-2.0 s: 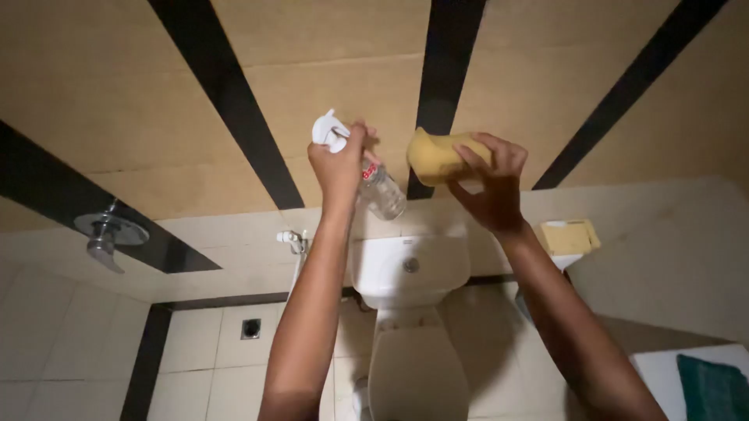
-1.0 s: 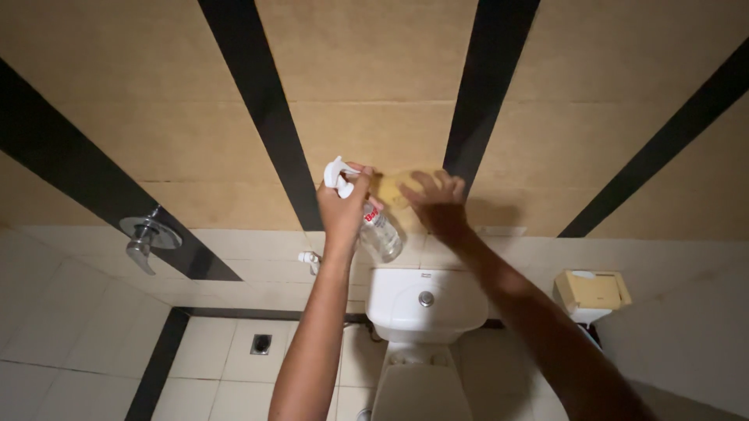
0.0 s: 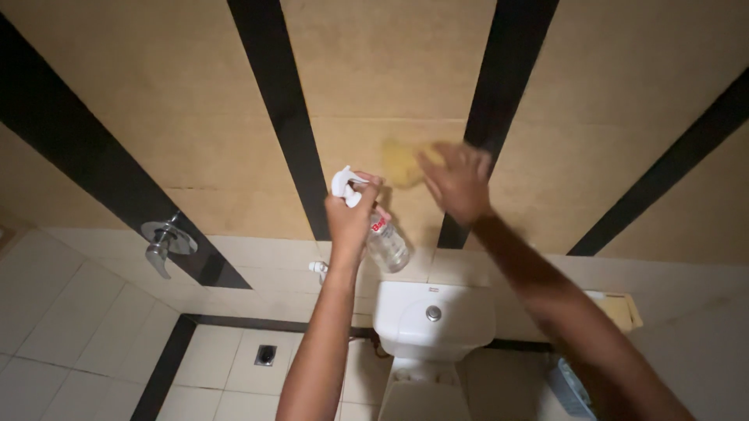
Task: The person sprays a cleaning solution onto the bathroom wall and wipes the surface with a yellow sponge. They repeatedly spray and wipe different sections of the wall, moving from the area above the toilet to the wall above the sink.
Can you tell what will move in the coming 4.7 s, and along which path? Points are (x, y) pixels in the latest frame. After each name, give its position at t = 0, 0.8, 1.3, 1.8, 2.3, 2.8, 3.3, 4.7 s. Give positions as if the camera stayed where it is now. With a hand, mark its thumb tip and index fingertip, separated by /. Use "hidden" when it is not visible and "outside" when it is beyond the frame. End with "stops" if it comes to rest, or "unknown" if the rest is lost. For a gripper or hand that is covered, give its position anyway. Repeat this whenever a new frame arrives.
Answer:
clear spray bottle with white trigger: (378, 226) (399, 236) (386, 243) (352, 261) (356, 267) (397, 275) (378, 284) (306, 364)
yellow sponge: (413, 164) (485, 42) (415, 213) (411, 108) (381, 230) (465, 86) (410, 221) (378, 255)
left hand: (376, 181)/(375, 180) (402, 190)/(399, 189) (385, 199)/(385, 197) (347, 218)/(345, 216) (351, 222)/(346, 223) (399, 232)/(394, 230) (375, 239)/(371, 239) (294, 319)/(291, 317)
right hand: (427, 179)/(419, 154) (505, 73)/(500, 32) (422, 222)/(412, 210) (428, 130)/(423, 98) (400, 233)/(382, 222) (473, 117)/(477, 82) (423, 226)/(414, 216) (382, 275)/(389, 247)

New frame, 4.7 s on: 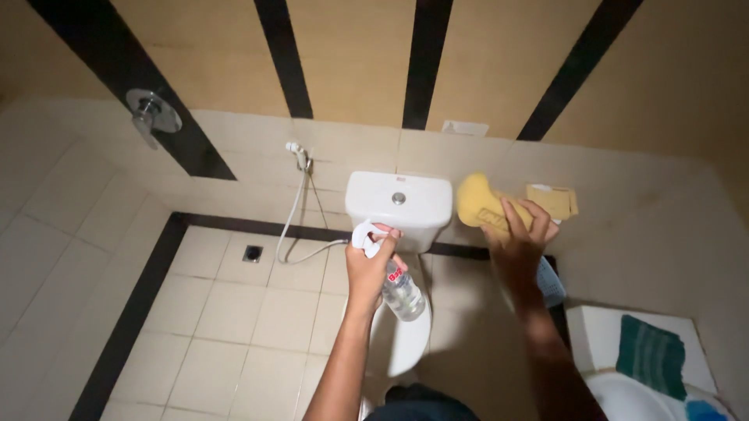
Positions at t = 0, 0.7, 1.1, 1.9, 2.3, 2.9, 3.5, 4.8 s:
clear spray bottle with white trigger: (393, 276) (413, 274) (462, 283) (478, 228) (503, 196) (540, 169) (531, 193) (513, 219)
yellow sponge: (488, 206) (522, 214) (574, 240) (603, 209) (634, 201) (650, 200) (709, 90) outside
left hand: (395, 234)/(392, 232) (419, 228)/(416, 227) (470, 236)/(467, 238) (488, 182)/(479, 192) (520, 144)/(507, 154) (575, 114)/(564, 120) (561, 142)/(551, 141) (534, 171)/(528, 171)
right hand: (483, 227)/(504, 202) (512, 239)/(538, 211) (564, 263)/(592, 235) (595, 238)/(628, 204) (619, 227)/(657, 195) (633, 227)/(676, 195) (693, 138)/outside outside

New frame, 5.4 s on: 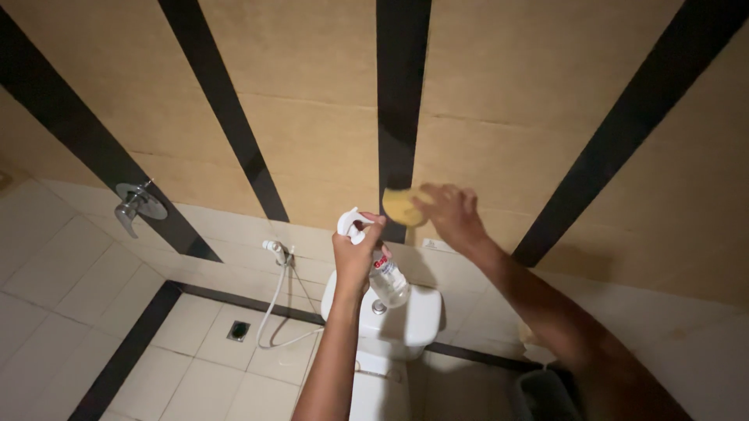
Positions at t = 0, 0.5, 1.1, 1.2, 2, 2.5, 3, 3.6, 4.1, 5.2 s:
clear spray bottle with white trigger: (379, 264) (343, 290) (334, 313) (336, 312) (348, 286) (366, 255) (357, 224) (359, 259) (359, 274) (337, 217)
yellow sponge: (407, 207) (359, 179) (344, 215) (344, 189) (403, 188) (442, 205) (431, 215) (417, 131) (385, 195) (361, 195)
left hand: (381, 220)/(377, 220) (337, 248)/(336, 249) (328, 274)/(328, 273) (331, 273)/(329, 274) (343, 249)/(342, 255) (364, 214)/(359, 226) (356, 178)/(349, 194) (356, 217)/(349, 219) (349, 234)/(349, 234) (296, 199)/(290, 191)
right hand: (431, 217)/(413, 203) (376, 198)/(366, 175) (372, 220)/(351, 205) (368, 196)/(353, 179) (416, 201)/(412, 181) (460, 220)/(456, 201) (446, 229)/(443, 209) (435, 159)/(436, 124) (404, 212)/(388, 194) (371, 216)/(359, 195)

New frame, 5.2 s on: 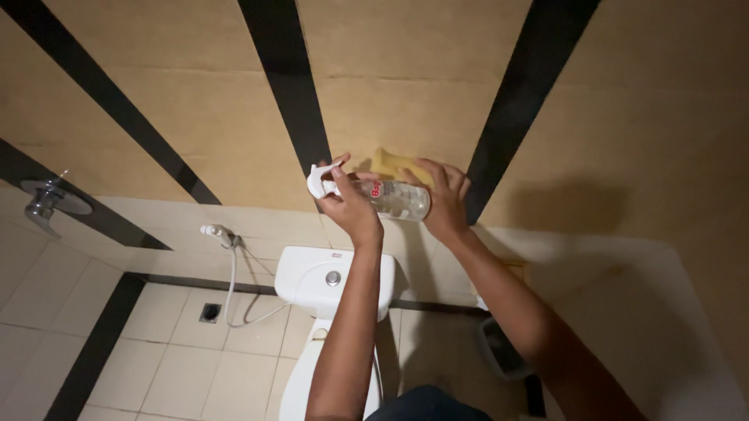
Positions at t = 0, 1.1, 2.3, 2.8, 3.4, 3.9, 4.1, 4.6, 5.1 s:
clear spray bottle with white trigger: (377, 192) (368, 200) (378, 275) (386, 289) (394, 292) (381, 294) (377, 294) (379, 290) (383, 250)
yellow sponge: (401, 168) (398, 172) (435, 206) (440, 207) (412, 237) (390, 209) (400, 235) (468, 135) (452, 179)
left hand: (335, 169)/(328, 160) (333, 174)/(325, 158) (331, 243)/(369, 242) (339, 257)/(373, 248) (350, 258)/(383, 252) (332, 264)/(366, 251) (327, 264)/(362, 252) (332, 256)/(368, 246) (344, 215)/(376, 206)
right hand: (410, 192)/(399, 169) (406, 199)/(394, 172) (445, 219)/(436, 204) (452, 223)/(448, 205) (436, 252)/(417, 235) (407, 222)/(392, 208) (419, 247)/(400, 236) (483, 155)/(484, 132) (472, 191)/(470, 176)

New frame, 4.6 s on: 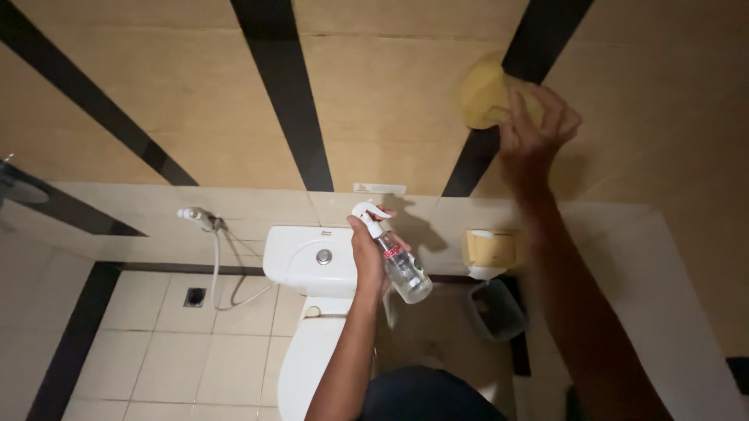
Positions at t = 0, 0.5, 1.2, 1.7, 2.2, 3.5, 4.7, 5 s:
clear spray bottle with white trigger: (393, 254) (399, 214) (394, 162) (390, 154) (396, 149) (442, 111) (381, 184) (380, 190)
yellow sponge: (495, 97) (471, 147) (471, 116) outside (406, 145) (483, 77) (432, 65) (419, 84)
left hand: (347, 217)/(383, 210) (361, 176)/(394, 170) (375, 139)/(390, 133) (363, 134)/(379, 116) (367, 131)/(385, 111) (403, 97)/(424, 62) (343, 158)/(362, 143) (340, 162)/(364, 148)
right hand: (508, 118)/(512, 94) (490, 160)/(490, 143) (485, 134)/(484, 110) (453, 46)/outside (430, 159)/(418, 148) (496, 108)/(499, 72) (447, 89)/(444, 60) (438, 107)/(429, 82)

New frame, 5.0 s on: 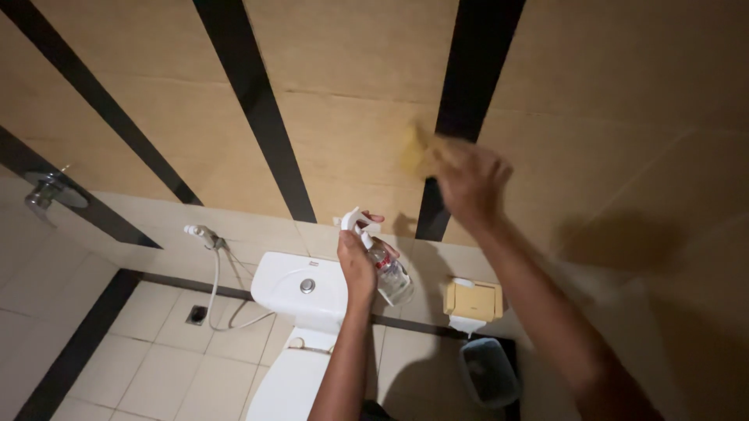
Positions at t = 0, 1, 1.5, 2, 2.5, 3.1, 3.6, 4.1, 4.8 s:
clear spray bottle with white trigger: (382, 261) (378, 295) (351, 244) (344, 215) (375, 254) (451, 372) outside outside outside
yellow sponge: (424, 153) (443, 252) (432, 214) (428, 207) (466, 264) outside outside outside outside
left hand: (341, 231)/(367, 215) (381, 260)/(385, 249) (360, 213)/(365, 208) (356, 187)/(366, 187) (394, 225)/(405, 224) (477, 341)/(498, 349) outside outside outside
right hand: (443, 175)/(434, 152) (451, 280)/(451, 250) (431, 237)/(442, 212) (424, 232)/(441, 207) (454, 289)/(475, 270) outside outside outside outside

